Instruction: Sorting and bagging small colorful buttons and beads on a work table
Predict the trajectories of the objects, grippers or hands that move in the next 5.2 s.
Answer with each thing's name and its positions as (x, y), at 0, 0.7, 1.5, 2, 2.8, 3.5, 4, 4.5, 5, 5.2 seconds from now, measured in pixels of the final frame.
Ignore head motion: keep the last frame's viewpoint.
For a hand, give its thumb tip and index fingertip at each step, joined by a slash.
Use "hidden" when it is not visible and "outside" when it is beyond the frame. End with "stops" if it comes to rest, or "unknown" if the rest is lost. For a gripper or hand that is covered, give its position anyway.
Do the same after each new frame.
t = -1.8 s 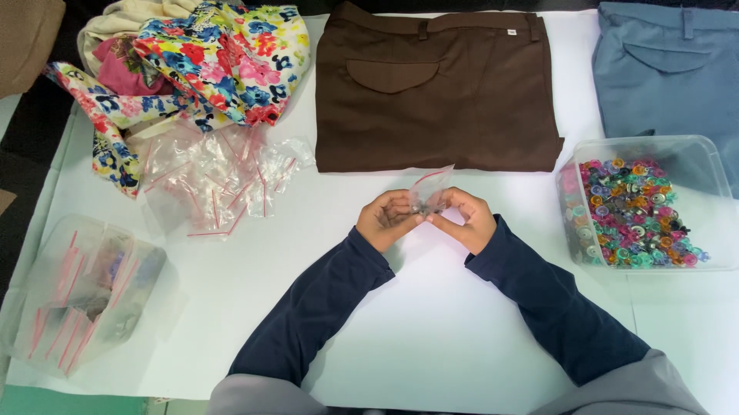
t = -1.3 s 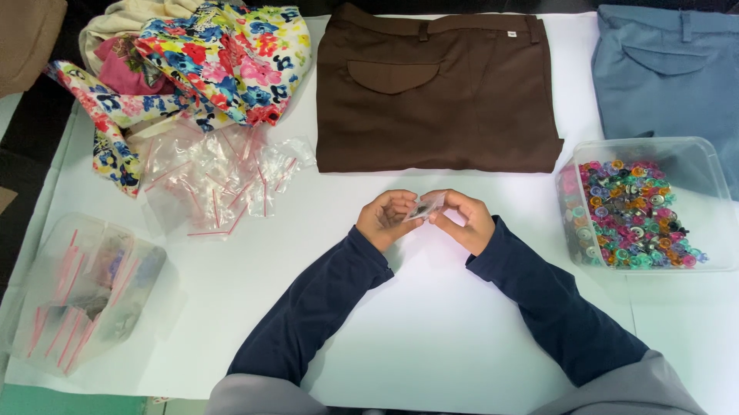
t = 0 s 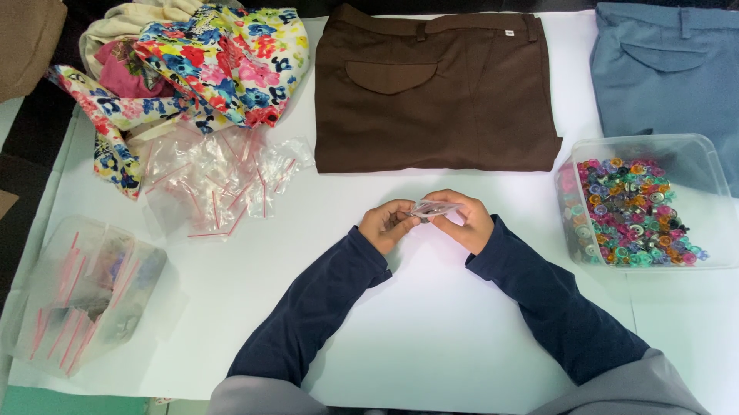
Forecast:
left hand: (421, 219)/(419, 208) (421, 217)/(419, 210) (415, 212)/(415, 207) (418, 215)/(416, 208) (424, 226)/(415, 206) (414, 222)/(414, 213) (415, 218)/(416, 211) (416, 210)/(415, 209) (410, 204)/(413, 203) (411, 204)/(415, 205)
right hand: (427, 217)/(423, 203) (424, 214)/(426, 212) (427, 211)/(424, 204) (427, 224)/(422, 203) (426, 221)/(427, 205) (429, 221)/(428, 207) (427, 220)/(429, 210) (429, 221)/(433, 221) (426, 219)/(427, 211) (422, 226)/(423, 215)

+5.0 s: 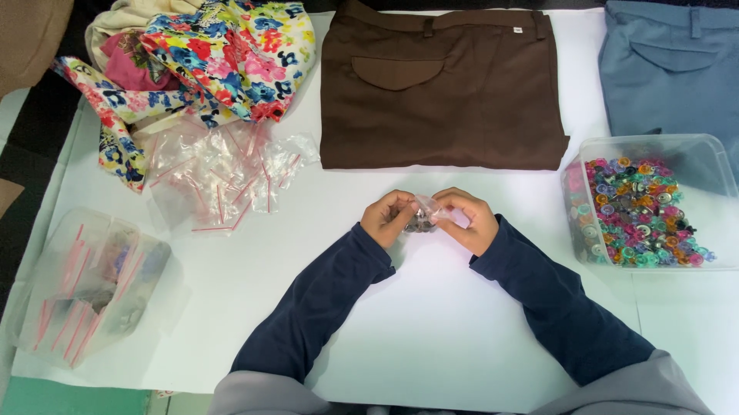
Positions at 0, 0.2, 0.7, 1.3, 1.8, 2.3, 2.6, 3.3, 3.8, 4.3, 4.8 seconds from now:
left hand: (415, 205)/(418, 204) (417, 205)/(420, 206) (429, 222)/(422, 220) (424, 216)/(424, 210) (420, 209)/(424, 197) (418, 214)/(423, 208) (422, 212)/(425, 210) (422, 213)/(421, 202) (421, 211)/(420, 214) (432, 218)/(423, 213) (428, 212)/(425, 215)
right hand: (431, 220)/(432, 213) (427, 227)/(428, 216) (444, 204)/(437, 201) (433, 227)/(443, 209) (440, 214)/(442, 205) (430, 224)/(434, 214) (433, 225)/(439, 223) (433, 225)/(434, 201) (434, 217)/(435, 206) (442, 205)/(437, 200) (433, 220)/(433, 206)

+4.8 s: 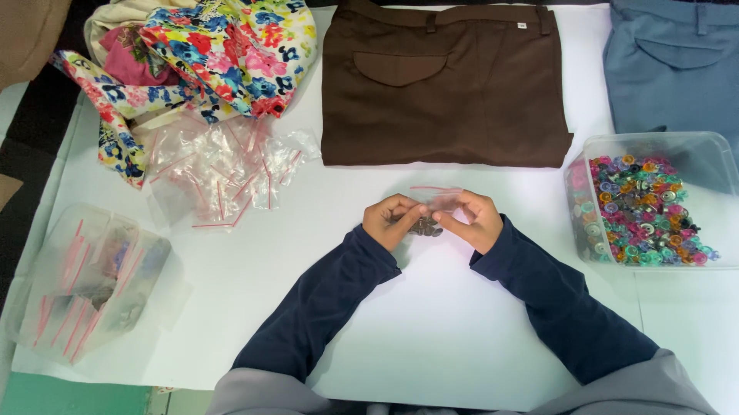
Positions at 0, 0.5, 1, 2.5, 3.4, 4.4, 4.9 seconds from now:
small clear zip bag of dark buttons: (431, 214) (436, 202) (441, 195) (447, 195) (444, 194) (431, 202) (430, 220)
left hand: (426, 209)/(423, 212) (429, 217)/(429, 204) (433, 218)/(422, 192) (433, 223)/(425, 203) (427, 211)/(423, 201) (421, 213)/(415, 207) (420, 211)/(417, 206)
right hand: (431, 217)/(431, 203) (440, 206)/(438, 200) (435, 204)/(432, 195) (437, 203)/(435, 206) (438, 209)/(437, 194) (443, 201)/(440, 199) (446, 200)/(444, 196)

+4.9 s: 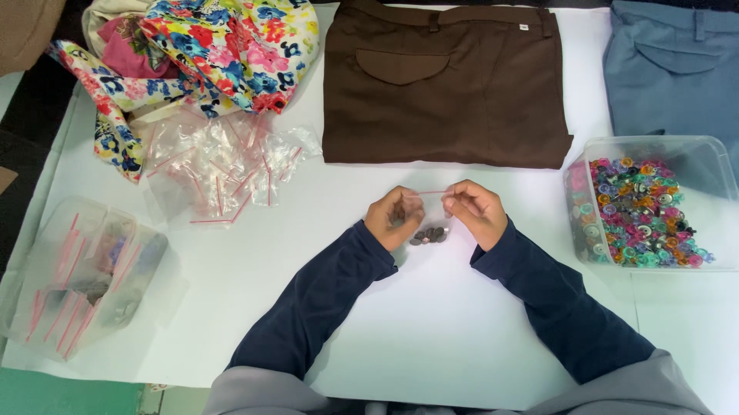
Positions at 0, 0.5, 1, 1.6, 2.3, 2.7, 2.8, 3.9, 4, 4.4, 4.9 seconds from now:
small clear zip bag of dark buttons: (430, 220) (429, 226) (434, 229) (436, 233) (432, 233) (429, 221) (428, 220) (430, 183) (433, 187) (428, 191) (372, 197)
left hand: (420, 211)/(417, 206) (415, 202)/(413, 202) (421, 205)/(419, 203) (428, 212)/(424, 206) (423, 206)/(422, 204) (411, 196)/(411, 200) (411, 197)/(409, 200) (420, 208)/(414, 186) (424, 211)/(415, 187) (420, 209)/(415, 194) (372, 207)/(366, 199)
right hand: (447, 201)/(445, 197) (444, 199)/(443, 197) (439, 204)/(441, 202) (432, 210)/(433, 207) (437, 207)/(437, 207) (450, 193)/(445, 200) (449, 193)/(445, 200) (435, 208)/(436, 193) (434, 209)/(435, 194) (428, 212)/(429, 197) (374, 210)/(374, 200)

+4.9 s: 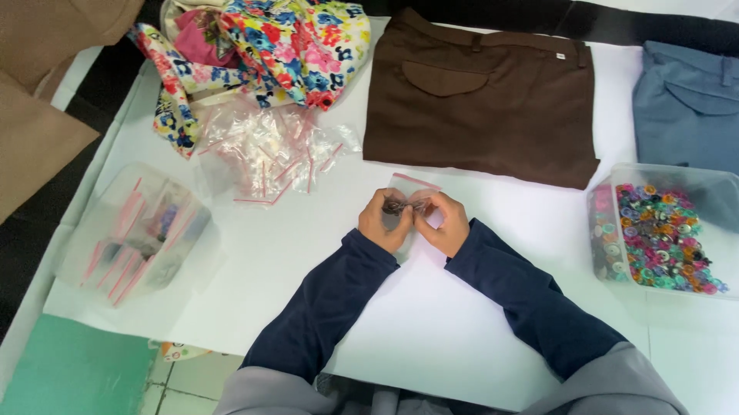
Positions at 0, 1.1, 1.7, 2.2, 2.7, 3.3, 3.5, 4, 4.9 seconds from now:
small clear zip bag of dark buttons: (409, 198) (228, 247) (170, 196) (152, 175) (140, 174) (163, 209) (162, 214) stops
left hand: (408, 208)/(402, 200) (174, 295)/(158, 281) (125, 226)/(132, 213) (129, 213)/(126, 205) (124, 217)/(120, 214) (119, 212)/(97, 203) (138, 228)/(118, 204) (130, 220)/(131, 204) (127, 223)/(129, 207)
right hand: (410, 211)/(412, 201) (198, 235)/(196, 232) (150, 202)/(142, 192) (130, 185)/(134, 178) (124, 177)/(128, 172) (154, 195)/(139, 191) (159, 200)/(146, 199) (184, 215)/(166, 211) (168, 215)/(164, 217)

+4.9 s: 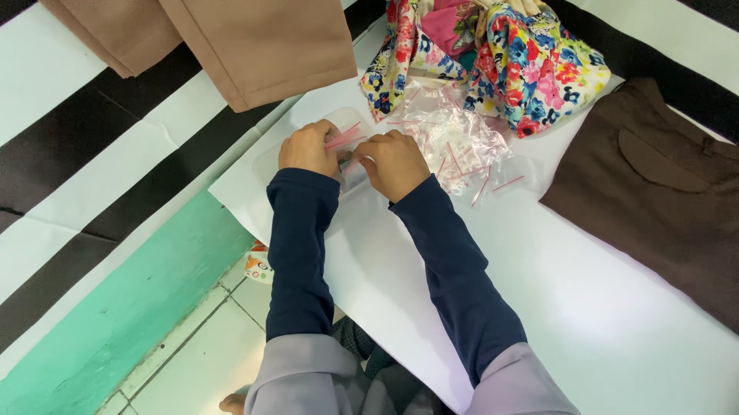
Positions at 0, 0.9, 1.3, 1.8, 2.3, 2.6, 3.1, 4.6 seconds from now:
left hand: (327, 151)/(335, 139) (325, 157)/(331, 143) (330, 169)/(325, 135) (380, 216)/(378, 203) (394, 234)/(388, 215) (418, 245)/(416, 223) (547, 299)/(572, 270) outside
right hand: (365, 162)/(359, 162) (364, 156)/(359, 155) (377, 164)/(364, 139) (414, 169)/(425, 156) (398, 228)/(393, 212) (428, 242)/(425, 226) (571, 290)/(577, 270) outside

